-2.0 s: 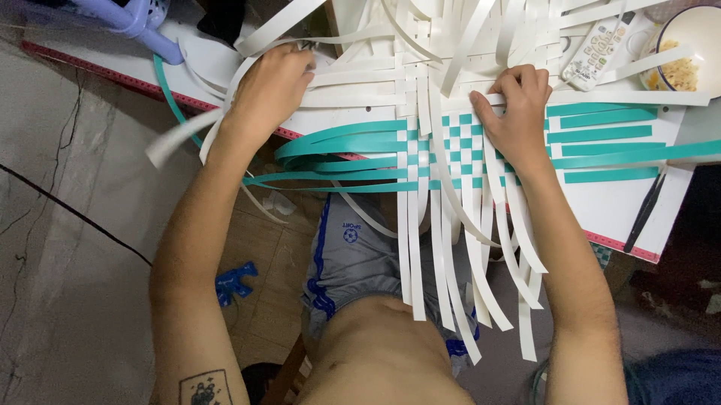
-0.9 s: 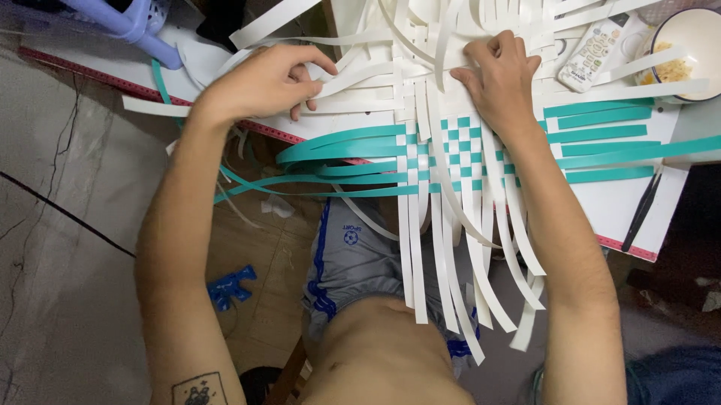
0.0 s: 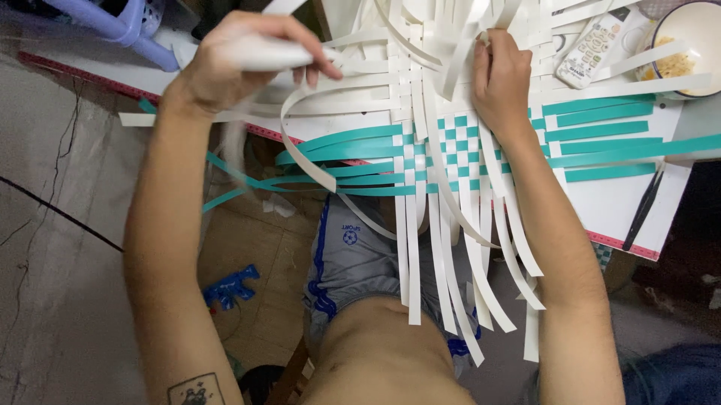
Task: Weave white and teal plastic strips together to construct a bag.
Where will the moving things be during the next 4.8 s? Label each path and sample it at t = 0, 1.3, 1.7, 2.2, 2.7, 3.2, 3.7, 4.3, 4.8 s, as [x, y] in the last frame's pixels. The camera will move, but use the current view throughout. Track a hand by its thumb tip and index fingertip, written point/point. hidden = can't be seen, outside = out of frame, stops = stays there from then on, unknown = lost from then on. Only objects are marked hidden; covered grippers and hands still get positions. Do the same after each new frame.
long white plastic strip: hidden hidden hidden hidden hidden [359, 78] [336, 98] [352, 166] [365, 166]
left hand: [293, 53]/[320, 62] [298, 133]/[342, 129] [271, 100]/[307, 93] [304, 84]/[323, 90] [326, 93]/[325, 77] [339, 76]/[360, 60] [282, 132]/[308, 138] [350, 174]/[336, 157] [417, 237]/[389, 215]

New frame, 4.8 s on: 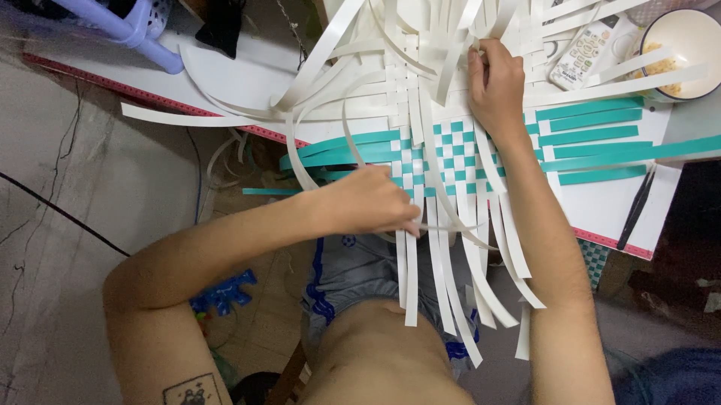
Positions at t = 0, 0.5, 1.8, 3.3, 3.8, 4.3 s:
long white plastic strip: [366, 169] [371, 92] [366, 79] [366, 60] [374, 74] [411, 58]
left hand: [417, 237]/[389, 216] [370, 100]/[362, 93] [370, 79]/[363, 84] [366, 61]/[358, 71] [383, 71]/[378, 86] [408, 79]/[404, 71]

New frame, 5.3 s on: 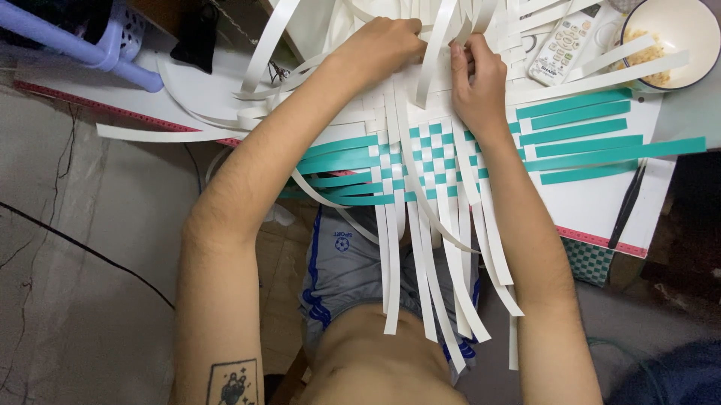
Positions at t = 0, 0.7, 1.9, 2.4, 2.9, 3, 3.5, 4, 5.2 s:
long white plastic strip: [426, 37] [455, 37] [472, 52] [524, 48] [529, 42] [527, 42] [523, 41] [540, 35] [494, 51]
left hand: [388, 52]/[395, 58] [391, 49]/[409, 58] [393, 124]/[405, 111] [401, 127]/[407, 113] [399, 126]/[407, 111] [401, 125]/[408, 109] [402, 129]/[410, 109] [409, 132]/[413, 109] [413, 133]/[405, 89]
right hand: [454, 46]/[457, 60] [453, 47]/[453, 58] [463, 44]/[456, 59] [683, 7]/[653, 45] outside/[664, 36] outside/[662, 33] outside/[661, 21] outside/[699, 10] [452, 90]/[450, 63]

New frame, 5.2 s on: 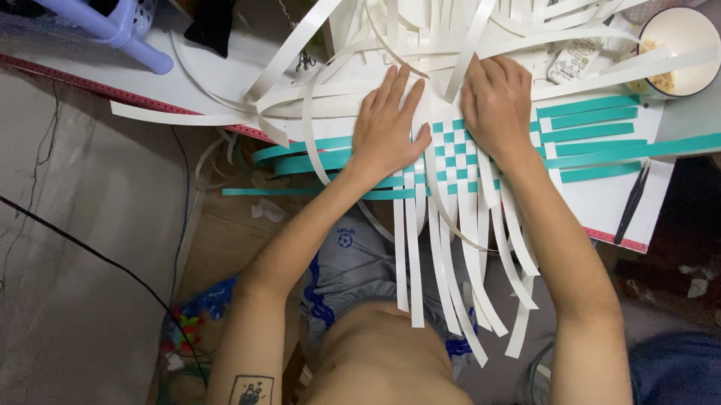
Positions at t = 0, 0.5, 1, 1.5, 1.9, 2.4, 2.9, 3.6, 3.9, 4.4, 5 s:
long white plastic strip: [518, 44] [507, 40] [512, 46] [498, 49] stops
left hand: [427, 124]/[421, 80] [432, 127]/[423, 80] [427, 122]/[422, 78] [413, 115]/[423, 79] [414, 109]/[421, 76] [413, 91]/[422, 47] [399, 73]/[421, 42] [401, 66]/[417, 68] [403, 63]/[419, 68] [410, 53]/[424, 60] [383, 77]/[411, 68]
right hand: [470, 82]/[469, 55] [481, 61]/[481, 72] [495, 81]/[485, 57] [443, 95]/[425, 93] [428, 105]/[423, 103] [420, 112]/[422, 109] [425, 111]/[426, 114] [423, 114]/[428, 119] [421, 111]/[427, 120] [416, 115]/[421, 121] [417, 115]/[421, 122]

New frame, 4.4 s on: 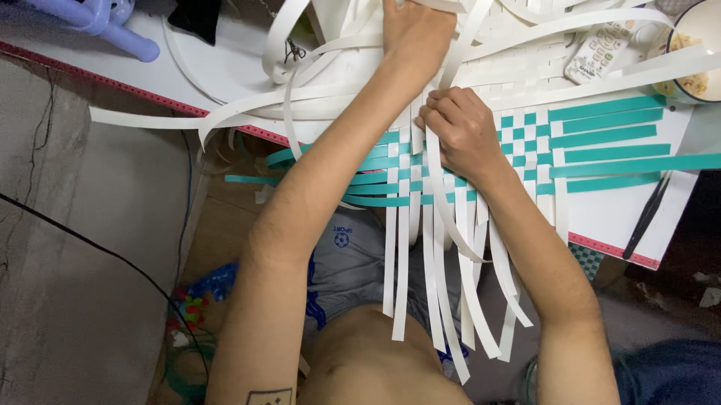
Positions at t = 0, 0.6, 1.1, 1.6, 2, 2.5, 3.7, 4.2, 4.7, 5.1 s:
left hand: [421, 37]/[436, 45] [389, 64]/[420, 56] [402, 79]/[416, 66] [410, 103]/[423, 62] [392, 102]/[414, 67] [400, 100]/[418, 57] [414, 66]/[424, 39] [415, 65]/[420, 49] unknown
right hand: [422, 110]/[426, 116] [422, 111]/[426, 118] [424, 109]/[426, 122] [420, 119]/[421, 119] [433, 116]/[408, 117] [429, 125]/[411, 127] [434, 122]/[417, 110] [427, 125]/[414, 122] [451, 131]/[440, 113] [437, 218]/[429, 212]

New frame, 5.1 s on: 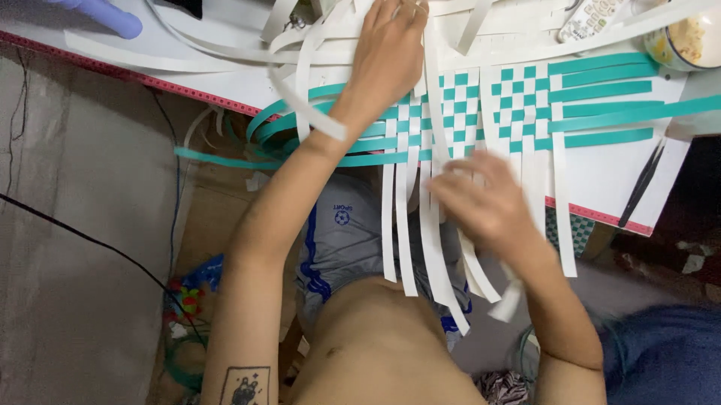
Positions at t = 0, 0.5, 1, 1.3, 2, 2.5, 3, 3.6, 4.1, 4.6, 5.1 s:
white and teal woven panel: [461, 79] [463, 84] [466, 95] stops
left hand: [402, 36]/[424, 8] [431, 63]/[437, 28] [408, 187]/[415, 157] [401, 182]/[417, 155] [394, 174]/[413, 158] [388, 172]/[415, 158] [379, 169]/[413, 156] [380, 169]/[412, 158] stops
right hand: [438, 184]/[431, 178] [415, 187]/[408, 162] [488, 227]/[480, 199] [504, 194]/[498, 174] [495, 176]/[498, 178] [493, 172]/[500, 182] [486, 174]/[473, 157] [487, 157]/[464, 142] [486, 149]/[463, 130] [477, 143]/[459, 123] [472, 138]/[456, 120]

